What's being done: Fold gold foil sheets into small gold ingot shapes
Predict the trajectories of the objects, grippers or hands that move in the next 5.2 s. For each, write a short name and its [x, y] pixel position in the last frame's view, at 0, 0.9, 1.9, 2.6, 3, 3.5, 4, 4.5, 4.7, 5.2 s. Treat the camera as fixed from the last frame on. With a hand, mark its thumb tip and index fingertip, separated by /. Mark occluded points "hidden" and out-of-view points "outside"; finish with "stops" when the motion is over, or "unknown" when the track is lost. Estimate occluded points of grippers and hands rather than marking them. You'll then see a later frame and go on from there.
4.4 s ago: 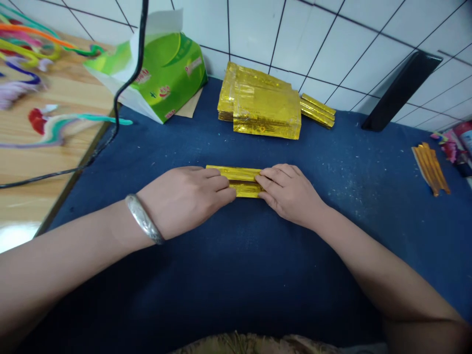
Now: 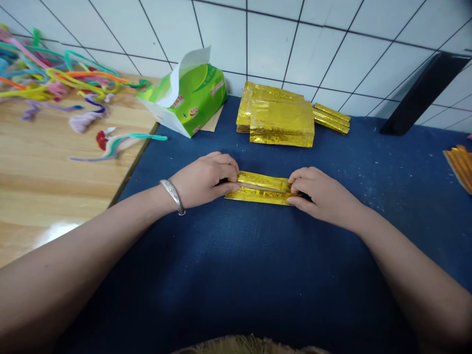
folded gold foil sheet: [260, 189] [260, 189] [262, 192] [253, 197] [258, 192] [256, 192] [257, 190] stops
left hand: [239, 186]/[236, 186] [241, 188]/[244, 182] [237, 182]/[250, 180] [249, 192]/[257, 178] [250, 191]/[253, 187] [250, 214]/[250, 198] [243, 229]/[242, 219] [245, 217]/[243, 218] [246, 215]/[242, 215] [242, 222]/[237, 221]
right hand: [292, 200]/[294, 199] [290, 196]/[289, 186] [286, 204]/[289, 198] [271, 220]/[259, 213] [270, 220]/[259, 218] [268, 223]/[261, 219] [267, 221]/[263, 220] [265, 218]/[265, 219] [267, 215]/[268, 217] [269, 215]/[271, 219]

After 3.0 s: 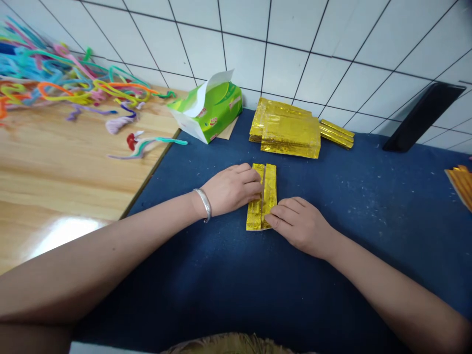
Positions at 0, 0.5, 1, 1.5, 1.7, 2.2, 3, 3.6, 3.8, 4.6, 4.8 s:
left hand: [260, 195]/[262, 192] [258, 216]/[259, 202] [252, 229]/[251, 220] [255, 219]/[252, 220] [255, 216]/[250, 217] [251, 223]/[246, 222] [250, 216]/[247, 214] [251, 214]/[253, 221] [266, 221]/[252, 218] [261, 220]/[254, 224] [256, 237]/[258, 231]
right hand: [277, 223]/[267, 221] [275, 226]/[268, 222] [274, 224]/[270, 223] [273, 220]/[271, 223] [274, 218]/[274, 220] [276, 219]/[277, 223] [277, 218]/[279, 220] [276, 217]/[276, 217] [277, 217]/[277, 217] [275, 228]/[265, 227] [274, 231]/[265, 226]

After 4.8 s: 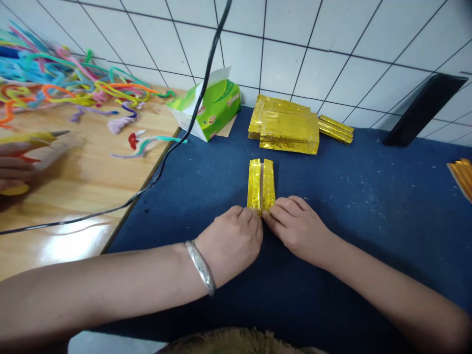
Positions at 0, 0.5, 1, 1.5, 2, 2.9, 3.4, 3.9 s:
folded gold foil sheet: [261, 188] [262, 188] [287, 186] [288, 186] [269, 204] [268, 202] [268, 194] [269, 192]
left hand: [255, 231]/[257, 226] [257, 238]/[264, 218] [261, 219]/[271, 201] [265, 203]/[262, 194] [252, 187]/[258, 182] [252, 193]/[263, 186] [254, 206]/[267, 207] [262, 225]/[262, 211]
right hand: [273, 225]/[264, 221] [283, 230]/[277, 224] [300, 197]/[290, 191] [306, 181]/[306, 163] [294, 220]/[284, 209] [291, 211]/[278, 202] [285, 215]/[277, 210] [288, 214]/[279, 210]

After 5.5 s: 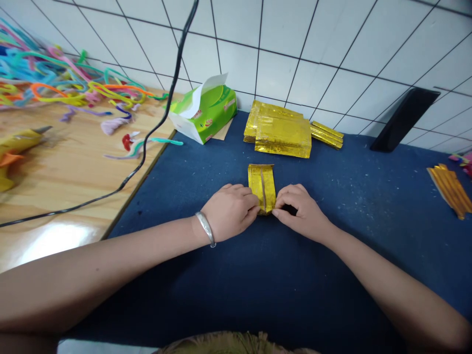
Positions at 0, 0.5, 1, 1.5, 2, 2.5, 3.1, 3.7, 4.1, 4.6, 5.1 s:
left hand: [258, 208]/[252, 210] [256, 208]/[250, 210] [257, 209]/[250, 210] [259, 219]/[265, 217] [253, 233]/[265, 221] [256, 231]/[260, 226] [249, 241]/[261, 235] [233, 180]/[240, 184] [229, 194]/[243, 193] [234, 194]/[245, 190] [237, 193]/[251, 186]
right hand: [277, 211]/[279, 213] [278, 209]/[280, 214] [277, 207]/[281, 213] [275, 208]/[280, 208] [273, 207]/[278, 206] [280, 212]/[272, 209] [279, 221]/[268, 209] [280, 217]/[274, 207] [277, 216]/[275, 205] [285, 207]/[281, 207] [291, 200]/[285, 199]

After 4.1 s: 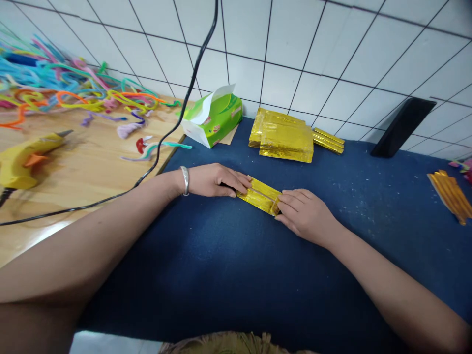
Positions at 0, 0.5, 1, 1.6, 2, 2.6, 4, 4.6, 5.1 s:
folded gold foil sheet: [260, 196] [265, 192] stops
left hand: [235, 195]/[249, 195] [240, 196]/[251, 192] [242, 194]/[256, 188] [243, 188]/[256, 180] [242, 194]/[247, 195] [245, 194]/[249, 193] [247, 193]/[246, 194] [248, 191]/[243, 192] [248, 192]/[240, 192]
right hand: [280, 217]/[278, 207] [288, 209]/[284, 209] [294, 202]/[288, 201] [294, 202]/[288, 200] [289, 207]/[283, 202] [286, 205]/[283, 204] [287, 203]/[286, 206] stops

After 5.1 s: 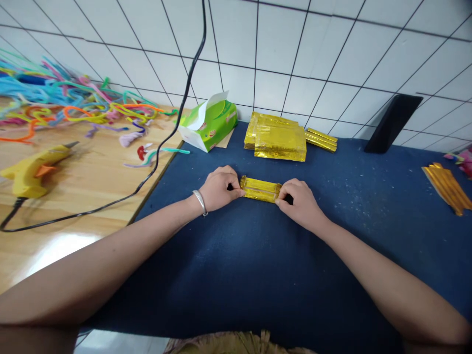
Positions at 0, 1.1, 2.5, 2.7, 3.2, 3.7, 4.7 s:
left hand: [244, 192]/[236, 193] [242, 191]/[251, 198] [238, 194]/[250, 197] [236, 194]/[249, 197] [242, 190]/[246, 189] [242, 190]/[245, 192] [244, 192]/[244, 193]
right hand: [281, 200]/[282, 201] [279, 198]/[269, 201] [283, 201]/[270, 194] [282, 201]/[280, 195] [282, 197]/[280, 198] [284, 194]/[284, 201] [284, 200]/[286, 202]

